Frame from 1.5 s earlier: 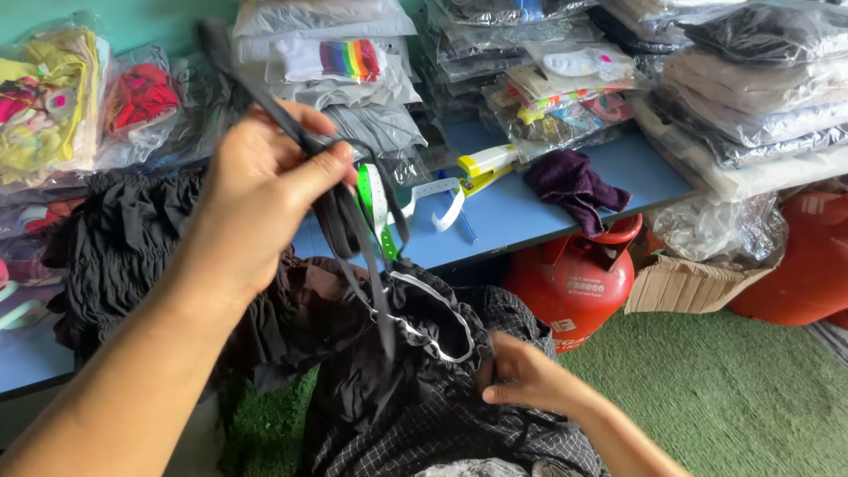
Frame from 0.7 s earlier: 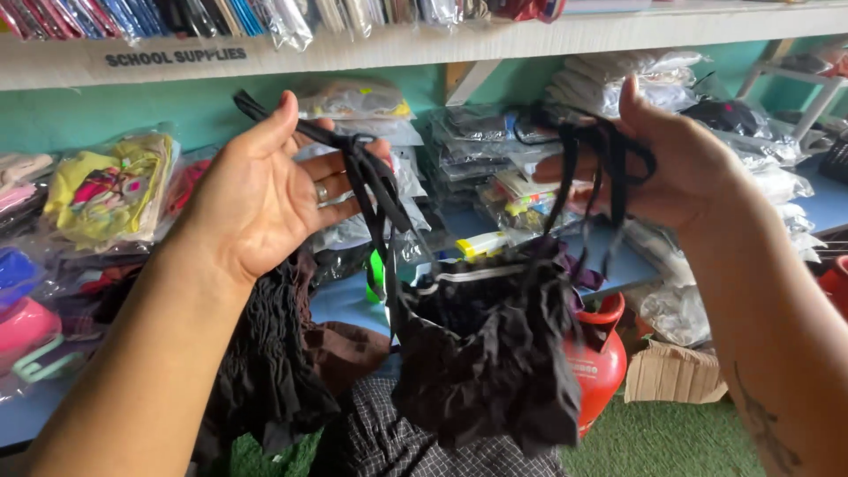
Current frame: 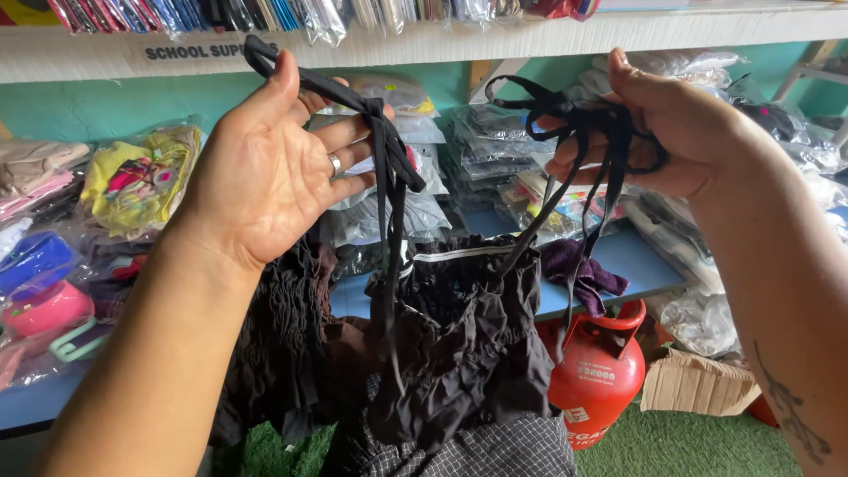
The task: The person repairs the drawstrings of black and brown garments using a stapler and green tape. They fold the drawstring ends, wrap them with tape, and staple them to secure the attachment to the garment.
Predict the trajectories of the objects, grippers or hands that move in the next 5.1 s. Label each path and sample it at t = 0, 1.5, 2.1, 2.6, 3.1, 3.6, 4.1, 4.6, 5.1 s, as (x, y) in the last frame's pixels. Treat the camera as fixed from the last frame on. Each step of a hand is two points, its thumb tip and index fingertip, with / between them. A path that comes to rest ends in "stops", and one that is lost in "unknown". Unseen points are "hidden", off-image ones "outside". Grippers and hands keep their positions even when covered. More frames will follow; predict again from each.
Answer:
black ruffled top with tie straps: (457, 342) outside (446, 459) (465, 448) outside (446, 468) (452, 464) (452, 461) (455, 440)
left hand: (279, 61)/(348, 90) outside/(261, 463) (287, 414)/(284, 395) outside outside (438, 476)/(429, 443) (438, 459)/(436, 458) outside/(459, 474) (451, 469)/(449, 450)
right hand: (621, 54)/(571, 88) (710, 439)/(702, 443) (600, 372)/(598, 380) outside (556, 451)/(558, 441) (483, 476)/(477, 458) outside/(463, 465) (472, 471)/(468, 463) (470, 370)/(469, 365)

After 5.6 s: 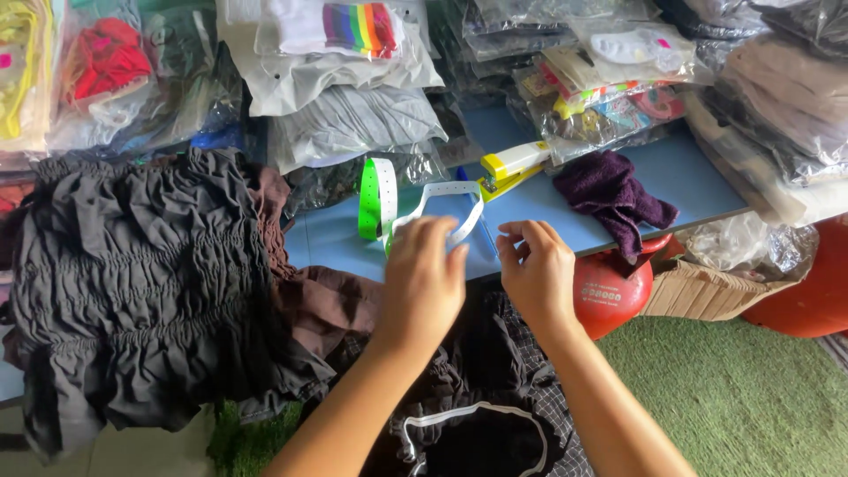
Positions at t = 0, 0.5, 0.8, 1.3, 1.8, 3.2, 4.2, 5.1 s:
black ruffled top with tie straps: (464, 397) (464, 397) (464, 397) (464, 397) (464, 397) (480, 409) stops
long green and white sticker strip: (398, 209) (398, 210) (387, 213) (385, 211) (379, 216) (390, 239) stops
left hand: (463, 244)/(454, 219) (471, 228)/(458, 186) (453, 237)/(430, 197) (451, 246)/(429, 201) (433, 201)/(432, 192) (500, 403)/(493, 386) (489, 398)/(486, 397) (486, 395)/(489, 391)
right hand: (502, 240)/(503, 233) (501, 229)/(504, 220) (476, 244)/(494, 230) (463, 258)/(467, 245) (494, 251)/(500, 250) (513, 393)/(519, 329) (511, 393)/(513, 326) (503, 390)/(509, 332)

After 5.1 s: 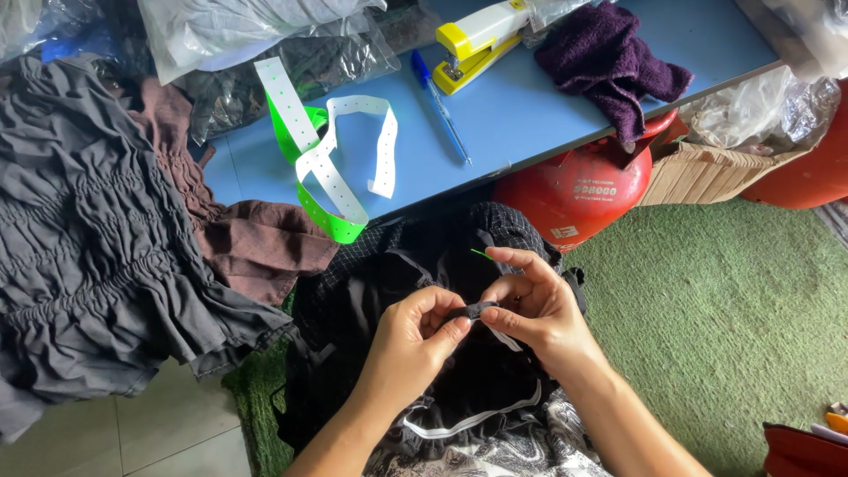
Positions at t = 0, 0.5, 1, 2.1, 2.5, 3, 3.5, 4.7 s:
small green sticker piece: (481, 253) (485, 239) (502, 280) (472, 321) (473, 320) (469, 318) (466, 325) (464, 325)
left hand: (467, 325)/(470, 320) (434, 293)/(458, 300) (464, 323)/(469, 315) (458, 324)/(470, 318) (471, 339)/(469, 322) (464, 328)/(465, 324) (459, 339)/(464, 327) (452, 327)/(450, 325)
right hand: (486, 318)/(491, 252) (492, 308)/(500, 243) (519, 313)/(515, 282) (489, 328)/(481, 318) (487, 327)/(479, 315) (482, 327)/(477, 313) (477, 333)/(466, 289) (476, 326)/(478, 323)

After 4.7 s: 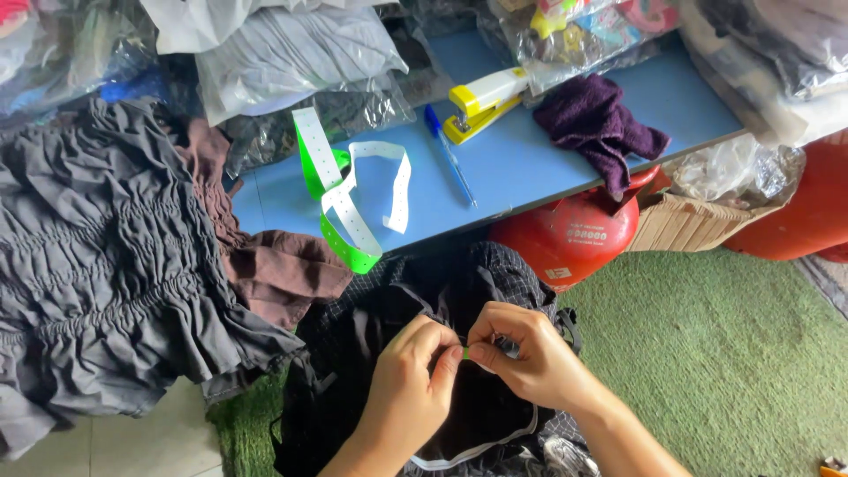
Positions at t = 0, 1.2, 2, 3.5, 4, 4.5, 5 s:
black ruffled top with tie straps: (464, 378) (450, 371) (470, 381) (443, 384) (445, 389) stops
yellow and white stapler: (485, 105) (471, 95) (538, 316) (496, 323) (488, 320) (486, 314) (486, 311)
left hand: (454, 355)/(453, 353) (441, 364)/(434, 351) (460, 365)/(458, 357) (446, 366)/(434, 373) (441, 368)/(430, 371) (445, 376)/(438, 363) (447, 367)/(435, 363)
right hand: (476, 354)/(478, 351) (477, 76)/(529, 32) (595, 274)/(553, 268) (529, 259)/(500, 275) (512, 258)/(489, 280) (513, 256)/(487, 275) (513, 253)/(490, 269)

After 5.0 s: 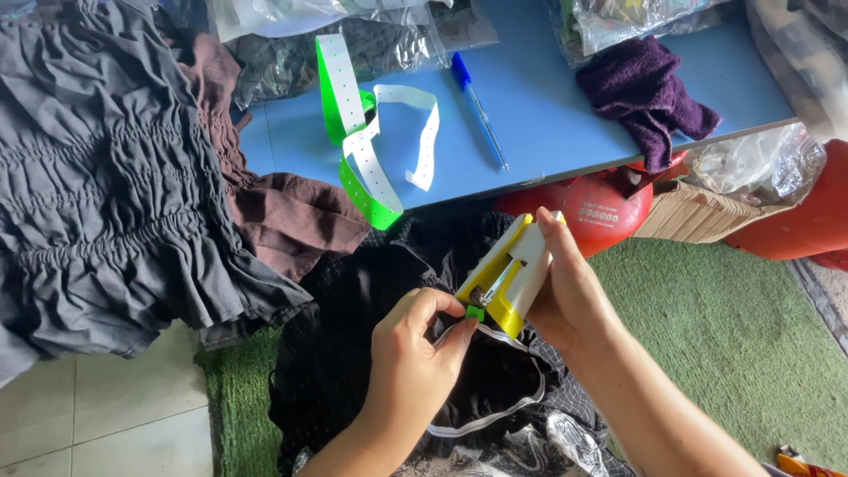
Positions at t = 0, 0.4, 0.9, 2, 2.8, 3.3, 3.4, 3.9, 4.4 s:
black ruffled top with tie straps: (466, 351) (464, 351) (458, 350) (453, 349) (453, 348) (449, 345) (449, 341) (454, 341) (456, 347)
yellow and white stapler: (510, 274) (503, 274) (502, 274) (501, 274) (502, 276) (495, 275) (493, 275) (495, 280) (494, 285)
left hand: (468, 326)/(458, 320) (464, 327)/(453, 318) (462, 331)/(452, 315) (467, 334)/(453, 314) (471, 335)/(452, 317) (508, 338)/(446, 341) (493, 336)/(451, 339) (487, 360)/(453, 313) (463, 330)/(443, 331)
right hand: (548, 216)/(516, 232) (534, 213)/(509, 228) (520, 215)/(497, 231) (514, 218)/(491, 226) (514, 224)/(492, 235) (510, 230)/(488, 246) (507, 231)/(488, 247) (507, 234)/(492, 238) (518, 234)/(491, 242)

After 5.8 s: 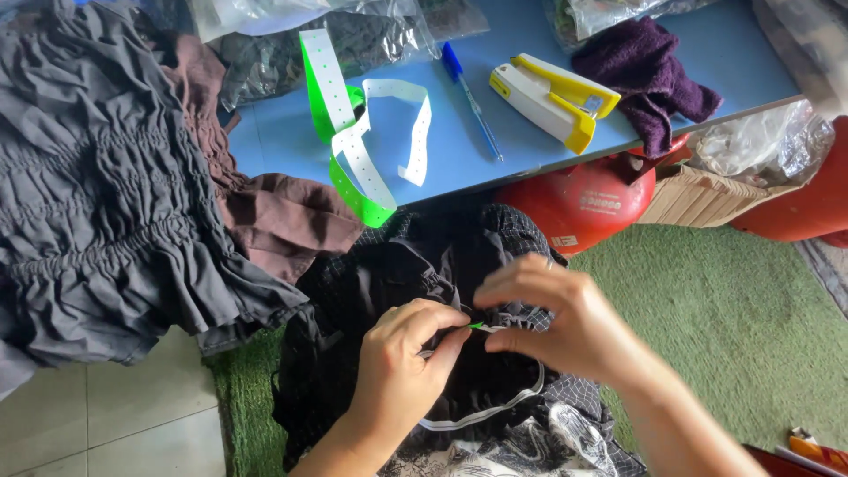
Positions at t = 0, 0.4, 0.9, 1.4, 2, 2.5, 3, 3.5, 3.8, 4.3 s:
black ruffled top with tie straps: (461, 342) (478, 323) (468, 308) (466, 304) (464, 305) stops
left hand: (461, 334)/(461, 324) (479, 351)/(476, 338) (475, 357)/(483, 372) (471, 361)/(478, 374) (470, 360)/(478, 369) (469, 362)/(477, 372) (471, 362)/(479, 371) (476, 362)/(479, 373) (478, 365)/(472, 380) (477, 375)/(467, 382)
right hand: (486, 336)/(480, 299) (500, 334)/(503, 331) (500, 353)/(497, 353) (496, 352)/(497, 354) (499, 354)/(496, 357) (504, 352)/(495, 358) (504, 354)/(495, 358) (505, 353)/(496, 356) (511, 403)/(499, 388) (496, 375)/(493, 381)

